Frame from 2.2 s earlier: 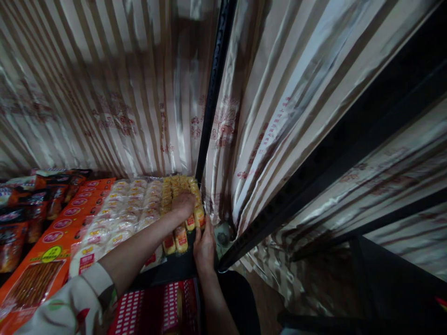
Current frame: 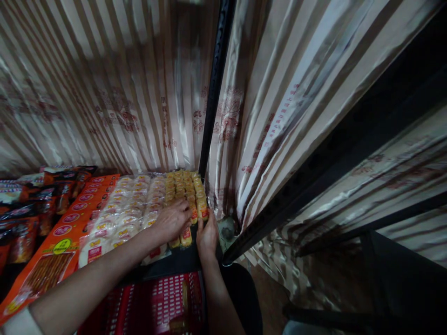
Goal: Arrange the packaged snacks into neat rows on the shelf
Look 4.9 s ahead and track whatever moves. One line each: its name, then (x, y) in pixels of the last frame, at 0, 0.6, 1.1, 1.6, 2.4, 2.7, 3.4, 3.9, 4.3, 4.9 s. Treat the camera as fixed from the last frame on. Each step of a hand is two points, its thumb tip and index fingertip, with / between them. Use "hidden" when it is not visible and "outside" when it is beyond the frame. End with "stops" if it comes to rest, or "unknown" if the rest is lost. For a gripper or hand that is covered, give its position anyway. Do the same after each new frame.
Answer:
small yellow snack packet: (186, 236) (186, 236) (186, 231) (202, 224) (204, 220) stops
small yellow snack packet: (174, 242) (174, 242) (174, 242) (174, 242) (174, 242) (174, 242) (174, 242) (172, 235) (183, 233) (194, 227)
left hand: (189, 221)/(187, 222) (196, 215)/(198, 217) (195, 215)/(195, 215) (196, 213)/(197, 214) (203, 210)/(205, 209) (201, 213)/(204, 211) (174, 227)/(172, 227) (169, 224)/(172, 224) (177, 223)/(184, 223) (189, 215)/(195, 215)
right hand: (203, 219)/(207, 209) (202, 224)/(206, 211) (185, 238)/(188, 225) (202, 229)/(205, 220) (205, 223)/(205, 217) (205, 224)/(206, 216) unknown

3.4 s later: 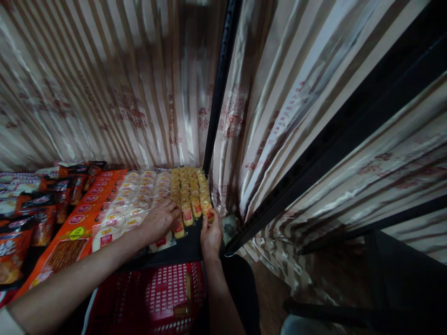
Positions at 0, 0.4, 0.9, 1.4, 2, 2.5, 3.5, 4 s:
small yellow snack packet: (178, 228) (178, 227) (188, 224) (198, 219) (199, 217) (198, 213) hidden hidden
left hand: (179, 219)/(177, 219) (174, 216)/(178, 217) (182, 215)/(189, 216) (193, 209)/(199, 209) (195, 204)/(200, 205) (199, 228)/(202, 228) (201, 206)/(204, 198) (201, 206)/(207, 198)

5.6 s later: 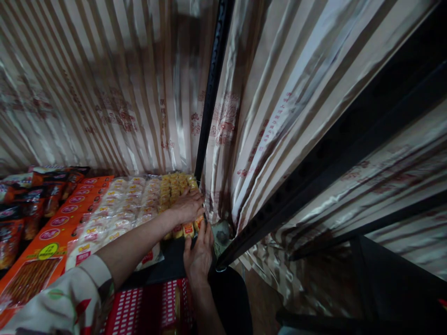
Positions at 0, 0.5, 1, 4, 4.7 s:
small yellow snack packet: (177, 303) (177, 303) hidden (151, 302) (150, 306)
left hand: (205, 209)/(205, 203) (191, 230)/(199, 222) (171, 272)/(181, 253) (145, 311)/(150, 300) (144, 316)/(140, 308)
right hand: (191, 236)/(202, 221) (192, 238)/(203, 223) (188, 252)/(186, 241) unknown

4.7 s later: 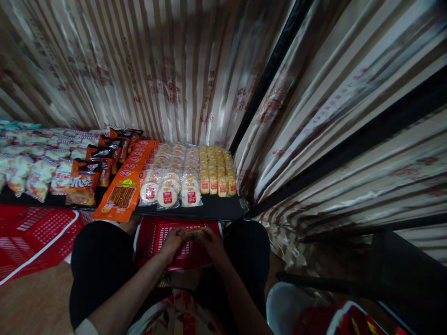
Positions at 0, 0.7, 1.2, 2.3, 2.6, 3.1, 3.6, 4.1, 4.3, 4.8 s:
small yellow snack packet: (192, 234) (197, 238) (198, 236) (206, 224) (207, 221) (210, 217) (211, 203) (207, 193) stops
left hand: (191, 236)/(187, 232) (193, 235)/(192, 230) (195, 237)/(194, 225) (205, 235)/(202, 230) (204, 233)/(204, 229) (204, 230)/(208, 225) (204, 215)/(207, 207) (203, 212)/(207, 201) (201, 212)/(205, 201) (199, 212)/(204, 200)
right hand: (198, 235)/(199, 231) (203, 247)/(202, 238) (208, 246)/(204, 241) (216, 222)/(218, 216) (217, 220)/(218, 215) (214, 219)/(220, 207) (215, 204)/(218, 197) (211, 196)/(213, 188) (212, 194)/(215, 186) (210, 196)/(210, 190)

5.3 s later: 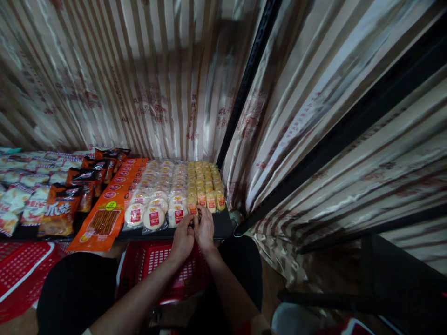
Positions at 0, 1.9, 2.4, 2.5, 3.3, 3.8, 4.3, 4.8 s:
small yellow snack packet: hidden hidden hidden (174, 265) (178, 254) (186, 258) (193, 251) (199, 236)

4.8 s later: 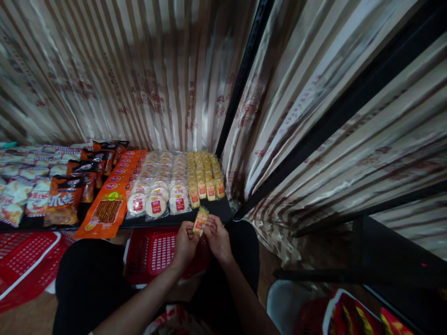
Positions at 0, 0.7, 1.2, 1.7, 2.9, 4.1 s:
small yellow snack packet: (200, 221) (207, 202) (205, 194) (205, 193) (210, 193) (210, 193)
left hand: (198, 232)/(196, 229) (200, 219)/(202, 207) (197, 216)/(199, 202) (195, 215)/(198, 203) (200, 205)/(206, 190) (203, 191)/(203, 178)
right hand: (203, 225)/(206, 217) (209, 208)/(211, 197) (209, 201)/(208, 193) (209, 201)/(208, 200) (214, 193)/(221, 183) (212, 188)/(224, 179)

